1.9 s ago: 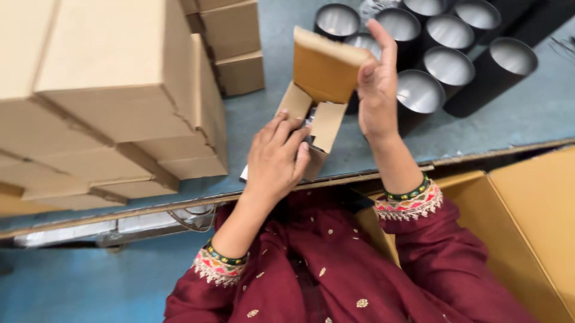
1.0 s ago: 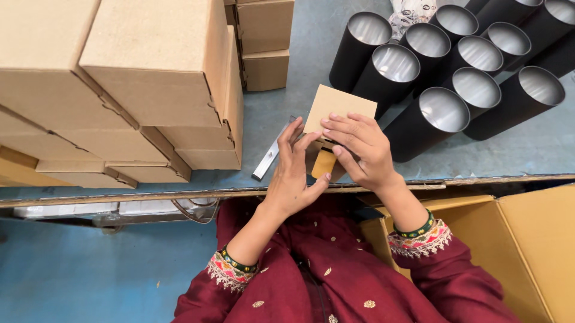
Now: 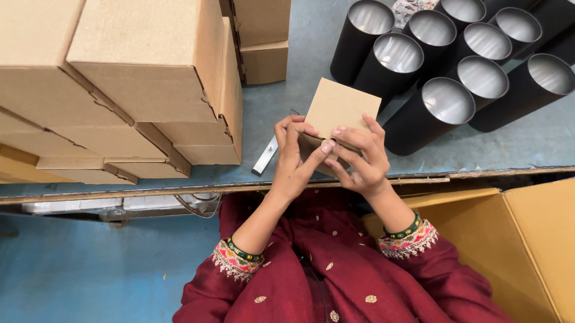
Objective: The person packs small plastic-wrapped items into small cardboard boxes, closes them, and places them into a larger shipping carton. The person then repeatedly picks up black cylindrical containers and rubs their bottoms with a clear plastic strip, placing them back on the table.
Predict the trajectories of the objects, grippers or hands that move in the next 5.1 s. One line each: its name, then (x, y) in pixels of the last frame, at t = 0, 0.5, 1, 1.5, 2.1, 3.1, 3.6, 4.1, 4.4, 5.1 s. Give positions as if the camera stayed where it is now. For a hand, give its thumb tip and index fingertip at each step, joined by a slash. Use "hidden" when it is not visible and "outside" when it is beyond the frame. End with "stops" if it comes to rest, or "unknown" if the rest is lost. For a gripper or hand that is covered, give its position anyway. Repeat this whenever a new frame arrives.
small cardboard box: (337, 124) (337, 122) (331, 129) (355, 100) (318, 109) (281, 113) stops
small cardboard box: hidden hidden hidden hidden hidden outside (473, 314) (474, 315) (463, 313) outside
flat metal strip: (270, 151) (270, 151) (270, 151) (270, 151) (264, 176) (340, 130) (339, 105) stops
left hand: (328, 147)/(312, 131) (320, 141)/(313, 126) (319, 145)/(313, 130) (297, 157)/(292, 139) (262, 201)/(253, 181) (345, 146)/(334, 125) (346, 161)/(344, 151) (347, 165)/(347, 158) (358, 165)/(358, 160) (361, 179)/(358, 167)
right hand: (326, 156)/(331, 144) (329, 140)/(335, 136) (329, 151)/(321, 95) (357, 129)/(380, 53) (300, 159)/(351, 133) (436, 218)/(444, 214) (463, 318)/(466, 314) outside/(466, 307) outside/(472, 309) (540, 302)/(571, 244)

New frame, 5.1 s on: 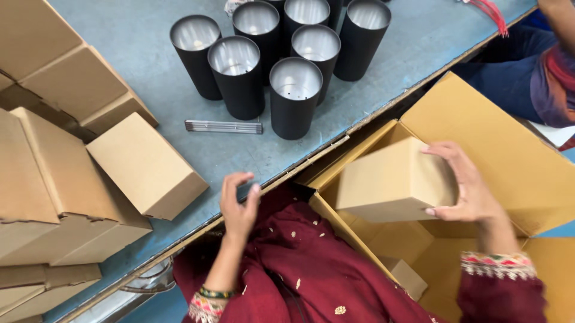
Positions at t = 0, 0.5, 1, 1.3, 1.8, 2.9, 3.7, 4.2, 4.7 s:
small cardboard box: (395, 182) (232, 161) (225, 151) (221, 147) (168, 157) (181, 178) (208, 167) (197, 168) (198, 178)
left hand: (257, 186)/(248, 176) (274, 194)/(235, 171) (244, 183)/(202, 164) (284, 183)/(228, 152) (276, 176)/(231, 140) (233, 164)/(220, 153) (232, 164)/(222, 153) (232, 158)/(222, 149) (228, 159)/(215, 147)
right hand: (429, 209)/(425, 152) (262, 164)/(274, 126) (244, 130)/(241, 117) (255, 137)/(251, 118) (248, 179)/(206, 124) (254, 183)/(238, 154) (267, 184)/(233, 133) (254, 178)/(236, 146) (322, 105)/(307, 64)

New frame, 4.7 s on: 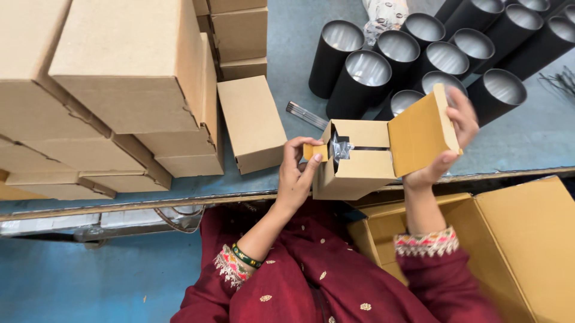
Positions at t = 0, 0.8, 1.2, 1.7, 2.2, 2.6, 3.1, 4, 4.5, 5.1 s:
small cardboard box: (355, 159) (356, 160) (356, 148) (367, 136) (363, 145) (379, 147) (378, 150) (373, 151) (372, 155) (379, 149)
black cylindrical container: hidden hidden hidden hidden hidden (395, 148) (395, 148) (395, 148) (395, 148) (374, 144)
clear plastic bag: (341, 148) (341, 148) (341, 148) (341, 148) (341, 148) (341, 148) (341, 148) (395, 134) stops
left hand: (318, 154)/(311, 139) (346, 201)/(333, 154) (345, 176)/(338, 140) (359, 175)/(352, 135) (361, 132)/(364, 109) (377, 134)/(369, 109) (383, 137)/(375, 104) (345, 104)/(343, 84) (364, 141)/(337, 137) (385, 192)/(397, 87)
right hand: (447, 151)/(448, 110) (414, 171)/(401, 152) (413, 152)/(402, 136) (458, 167)/(452, 153) (354, 175)/(363, 136) (354, 174)/(402, 167) (357, 181)/(383, 171) (409, 163)/(399, 149) (414, 169)/(402, 158) (379, 177)/(372, 164)

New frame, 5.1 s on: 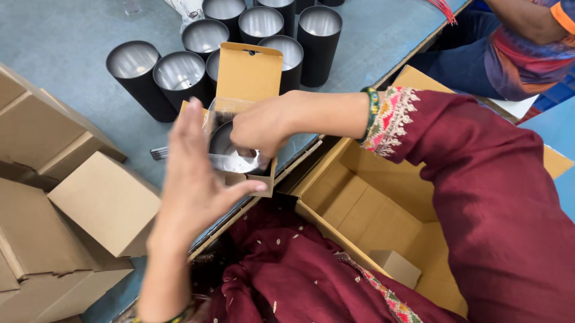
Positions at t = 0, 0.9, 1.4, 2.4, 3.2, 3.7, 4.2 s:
small cardboard box: (241, 151) (250, 148) (262, 140) (239, 155) (243, 155) (245, 151) (242, 147)
black cylindrical container: (235, 148) (348, 18) (321, 94) (314, 92) stops
clear plastic bag: (232, 135) (241, 126) (247, 132) (153, 219) (153, 219) (153, 219) hidden
left hand: (266, 188)/(192, 99) (279, 172)/(210, 114) (270, 144)/(263, 126) (192, 131)/(154, 106) (253, 179)/(235, 168) (261, 184)/(242, 171) (260, 186)/(242, 184)
right hand: (267, 169)/(256, 159) (410, 10)/outside (319, 109)/(319, 100) (262, 149)/(254, 116) (248, 136)/(240, 115) (253, 149)/(242, 140) (252, 152)/(237, 148)

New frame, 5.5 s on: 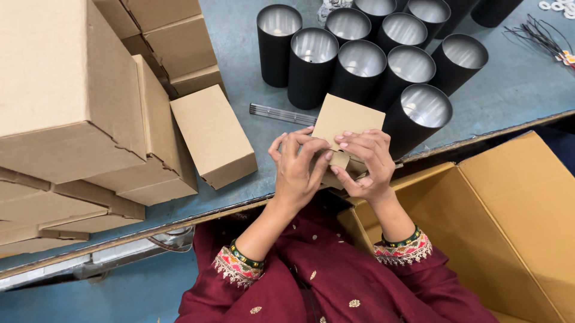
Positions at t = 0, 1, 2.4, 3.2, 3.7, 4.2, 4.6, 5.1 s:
small cardboard box: (347, 136) (350, 135) (214, 89) (204, 127) stops
small cardboard box: hidden hidden hidden hidden (391, 316) outside (407, 317) (420, 250)
left hand: (330, 152)/(327, 143) (335, 152)/(329, 144) (239, 189)/(228, 174) (243, 197)/(240, 193) (236, 200)/(234, 198) (242, 197)/(237, 197) (244, 202)/(241, 199) (241, 204)/(239, 200)
right hand: (331, 162)/(344, 144) (341, 149)/(353, 147) (197, 151)/(227, 110) (419, 233)/(430, 226) (394, 291)/(409, 295) outside/(408, 319) outside/(428, 291) (434, 290)/(444, 223)

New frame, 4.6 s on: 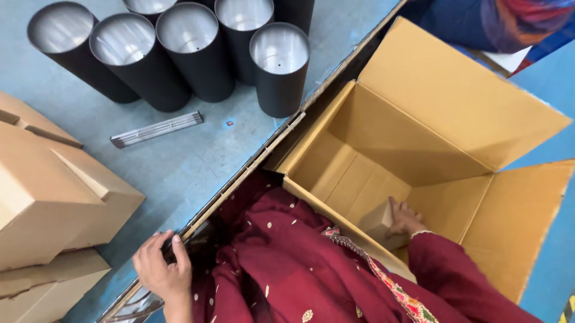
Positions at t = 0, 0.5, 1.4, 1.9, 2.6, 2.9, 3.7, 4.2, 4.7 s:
small cardboard box: (385, 224) (357, 176) (171, 157) (179, 160) (176, 181) (176, 185) (164, 178) (163, 180) (171, 171)
left hand: (174, 234)/(169, 233) (173, 237)/(167, 236) (182, 229)/(167, 225) (157, 193)/(141, 165) (200, 193)/(167, 184) (204, 194)/(173, 192) (188, 218)/(161, 217) (194, 216)/(168, 218) (197, 213)/(173, 216)
right hand: (385, 239)/(390, 194) (382, 202)/(362, 143) (196, 113)/(187, 88) (226, 188)/(220, 171) (142, 171)/(124, 171) (140, 174)/(127, 174) (157, 219)/(122, 162) (164, 202)/(117, 150) (146, 46)/(142, 35)

